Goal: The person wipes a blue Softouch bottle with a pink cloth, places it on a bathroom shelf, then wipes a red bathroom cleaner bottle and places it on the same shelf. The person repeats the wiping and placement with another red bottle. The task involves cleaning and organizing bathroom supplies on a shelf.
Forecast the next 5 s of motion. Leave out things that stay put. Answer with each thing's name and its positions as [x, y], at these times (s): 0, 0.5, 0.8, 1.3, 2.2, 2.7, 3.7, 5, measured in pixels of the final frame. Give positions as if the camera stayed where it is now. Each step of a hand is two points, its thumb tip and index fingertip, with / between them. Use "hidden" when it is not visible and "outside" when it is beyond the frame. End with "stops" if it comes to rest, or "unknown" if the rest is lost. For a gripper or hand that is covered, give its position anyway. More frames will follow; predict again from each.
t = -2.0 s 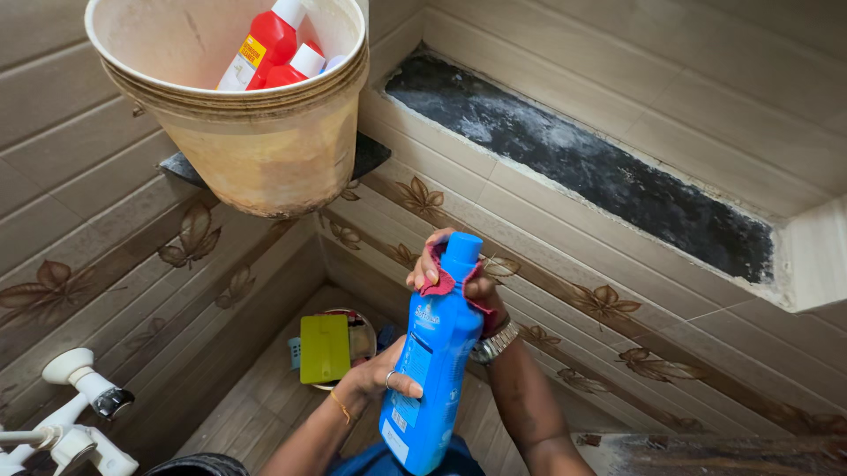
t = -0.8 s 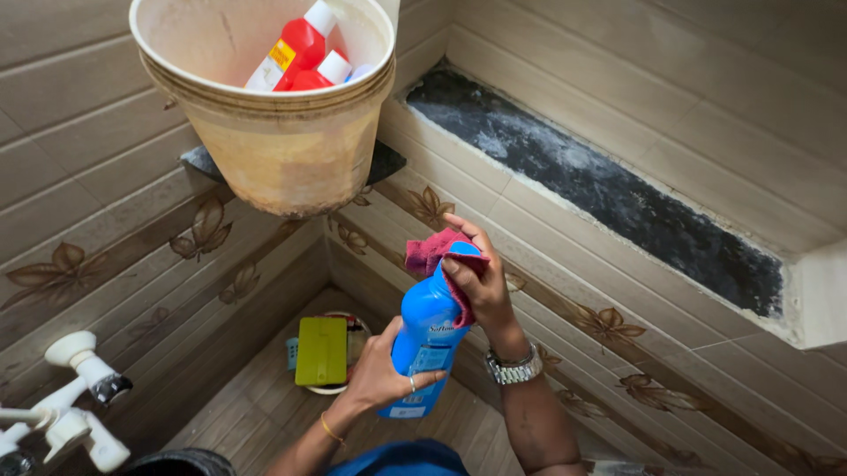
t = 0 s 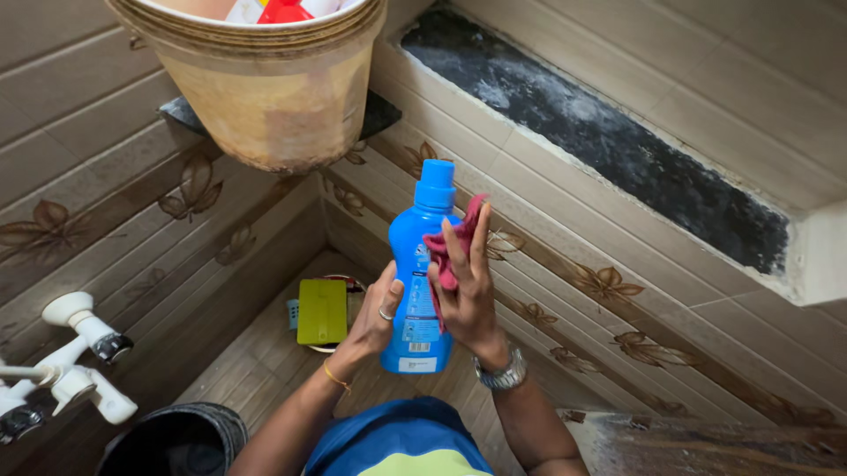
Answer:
blue Softouch bottle: [421, 271] [400, 248] [424, 276] [398, 231] [411, 299] [366, 224] [345, 240] [389, 286]
pink cloth: [453, 254] [416, 307] [459, 248] [427, 296] [433, 244] [434, 279] [437, 299] [436, 278]
left hand: [395, 286]/[420, 259] [366, 265]/[403, 240] [394, 279]/[433, 264] [372, 230]/[408, 228] [418, 323]/[407, 289] [380, 252]/[369, 229] [345, 244]/[355, 204] [358, 265]/[397, 252]
right hand: [432, 266]/[448, 224] [399, 323]/[399, 288] [447, 250]/[477, 190] [415, 297]/[437, 252] [423, 252]/[428, 204] [417, 273]/[417, 230] [438, 303]/[461, 262] [431, 302]/[445, 260]

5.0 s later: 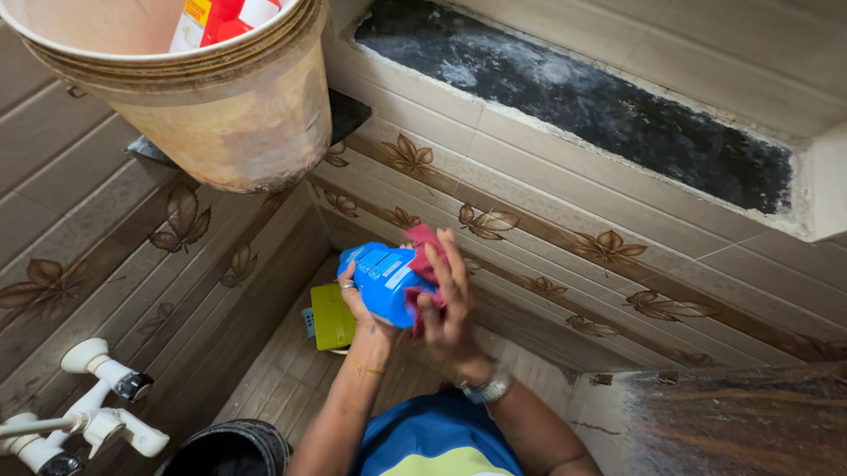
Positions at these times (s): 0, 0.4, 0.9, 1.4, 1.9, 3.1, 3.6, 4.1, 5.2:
blue Softouch bottle: [384, 280] [367, 277] [386, 290] [384, 306] [389, 311] [406, 339] [404, 304] [404, 312] [413, 304]
pink cloth: [423, 271] [414, 267] [459, 251] [418, 300] [407, 332] [399, 283] [416, 266] [417, 269] [443, 256]
left hand: [348, 263]/[388, 244] [335, 264]/[371, 246] [344, 270]/[380, 256] [355, 284]/[393, 277] [358, 278]/[407, 277] [363, 348]/[421, 294] [405, 343]/[383, 297] [409, 340]/[383, 298] [385, 300]/[439, 312]
right hand: [421, 297]/[431, 250] [402, 321]/[394, 302] [452, 282]/[468, 228] [416, 297]/[404, 280] [419, 336]/[398, 325] [432, 319]/[400, 263] [400, 286]/[410, 256] [397, 287]/[407, 258] [439, 274]/[411, 217]

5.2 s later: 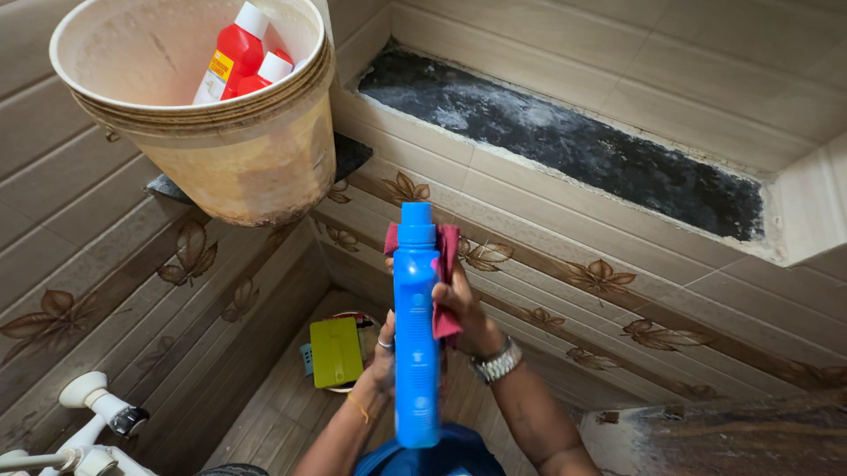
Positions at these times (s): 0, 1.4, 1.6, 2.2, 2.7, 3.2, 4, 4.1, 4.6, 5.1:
blue Softouch bottle: [416, 325] [398, 289] [385, 279] [397, 283] [415, 302] [400, 299] [408, 299] [402, 292] [383, 272] [387, 292]
pink cloth: [443, 275] [415, 293] [396, 304] [415, 282] [430, 289] [427, 326] [422, 275] [409, 283] [400, 328] [394, 352]
left hand: [389, 321]/[441, 332] [384, 299]/[397, 291] [372, 291]/[389, 284] [377, 302]/[394, 286] [417, 318]/[407, 306] [387, 303]/[401, 295] [389, 278]/[430, 276] [381, 274]/[422, 270] [360, 265]/[397, 260] [356, 277]/[394, 278]
right hand: [440, 290]/[413, 241] [399, 276]/[416, 223] [383, 322]/[412, 248] [410, 281]/[418, 238] [437, 253]/[439, 212] [423, 303]/[438, 252] [418, 276]/[408, 246] [409, 294]/[388, 269] [407, 306]/[400, 271] [399, 347]/[387, 322]

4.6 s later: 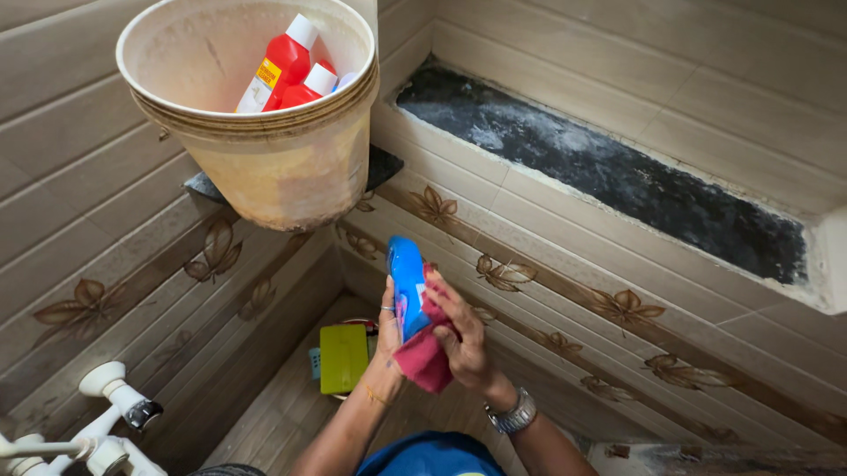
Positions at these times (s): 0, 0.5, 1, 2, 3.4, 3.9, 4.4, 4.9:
blue Softouch bottle: [408, 291] [409, 311] [409, 314] [425, 320] [426, 357] [431, 345] [426, 335] [432, 323]
pink cloth: [426, 352] [417, 374] [457, 342] [432, 339] [458, 362] [475, 320] [460, 334] [435, 339]
left hand: [385, 281]/[422, 279] [379, 294]/[417, 297] [382, 289]/[408, 292] [401, 327]/[446, 314] [386, 370]/[446, 390] [417, 372]/[421, 341] [424, 367]/[421, 342] [403, 344]/[426, 333]
right hand: [434, 329]/[430, 293] [421, 369]/[412, 344] [467, 335]/[469, 305] [465, 373]/[420, 347] [473, 326]/[407, 307] [441, 315]/[442, 288] [431, 319]/[443, 279] [430, 359]/[437, 316]

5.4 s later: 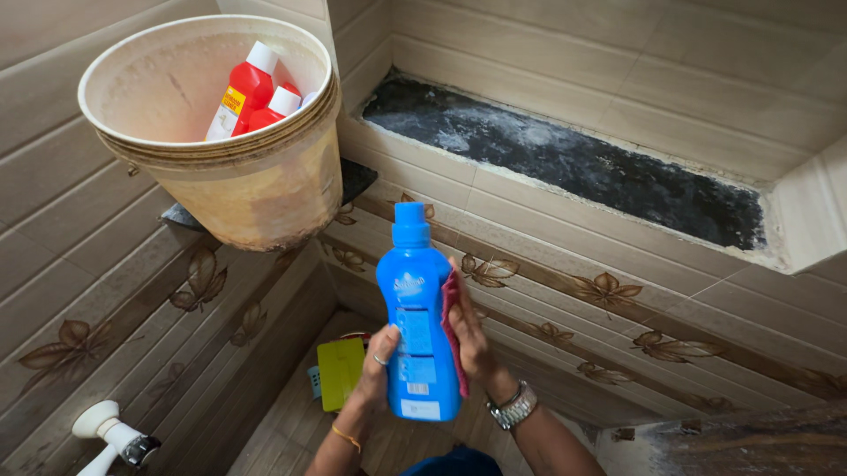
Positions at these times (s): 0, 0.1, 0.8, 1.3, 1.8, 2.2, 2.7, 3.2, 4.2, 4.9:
blue Softouch bottle: [418, 315] [410, 306] [422, 305] [399, 297] [411, 284] [408, 299] [400, 309] [408, 320] [424, 342] [403, 342]
pink cloth: [453, 324] [447, 338] [447, 305] [427, 343] [437, 297] [430, 316] [426, 318] [435, 318] [453, 296] [433, 328]
left hand: [391, 332]/[423, 327] [385, 321]/[417, 316] [392, 324]/[421, 320] [368, 309]/[402, 305] [393, 293]/[426, 291] [386, 286]/[420, 281] [384, 292]/[410, 282] [392, 299]/[420, 292] [398, 346]/[441, 345] [369, 359]/[398, 346]
right hand: [453, 310]/[455, 266] [448, 323]/[442, 283] [447, 293]/[460, 249] [423, 352]/[419, 314] [448, 295]/[427, 268] [424, 332]/[426, 300] [417, 302]/[413, 280] [424, 317]/[416, 303] [460, 268]/[440, 241] [409, 312]/[406, 290]

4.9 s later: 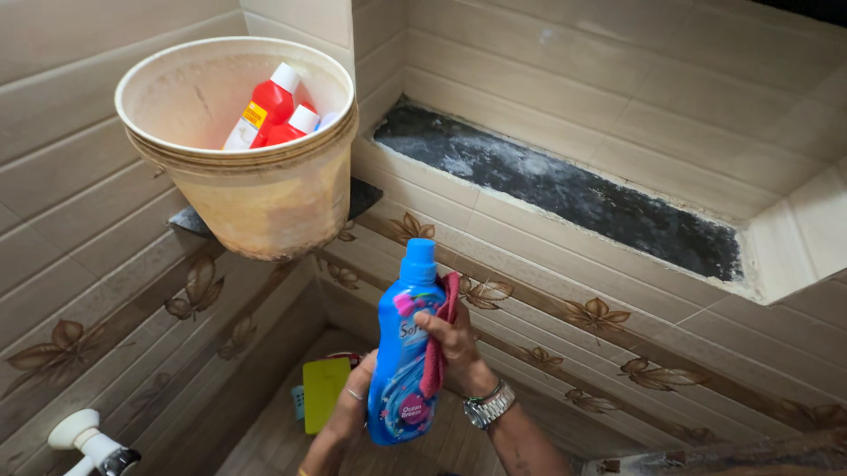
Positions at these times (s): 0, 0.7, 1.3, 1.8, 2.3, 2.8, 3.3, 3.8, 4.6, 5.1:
blue Softouch bottle: [408, 346] [337, 306] [420, 93] outside outside outside outside outside outside outside
pink cloth: [439, 331] [371, 388] [446, 233] outside outside outside outside outside stops
left hand: [376, 360]/[402, 351] [320, 333]/[333, 314] [402, 148]/[395, 131] outside outside outside outside outside outside outside
right hand: [418, 314]/[414, 295] [363, 374]/[366, 323] [403, 209]/[425, 163] outside outside outside outside outside outside outside

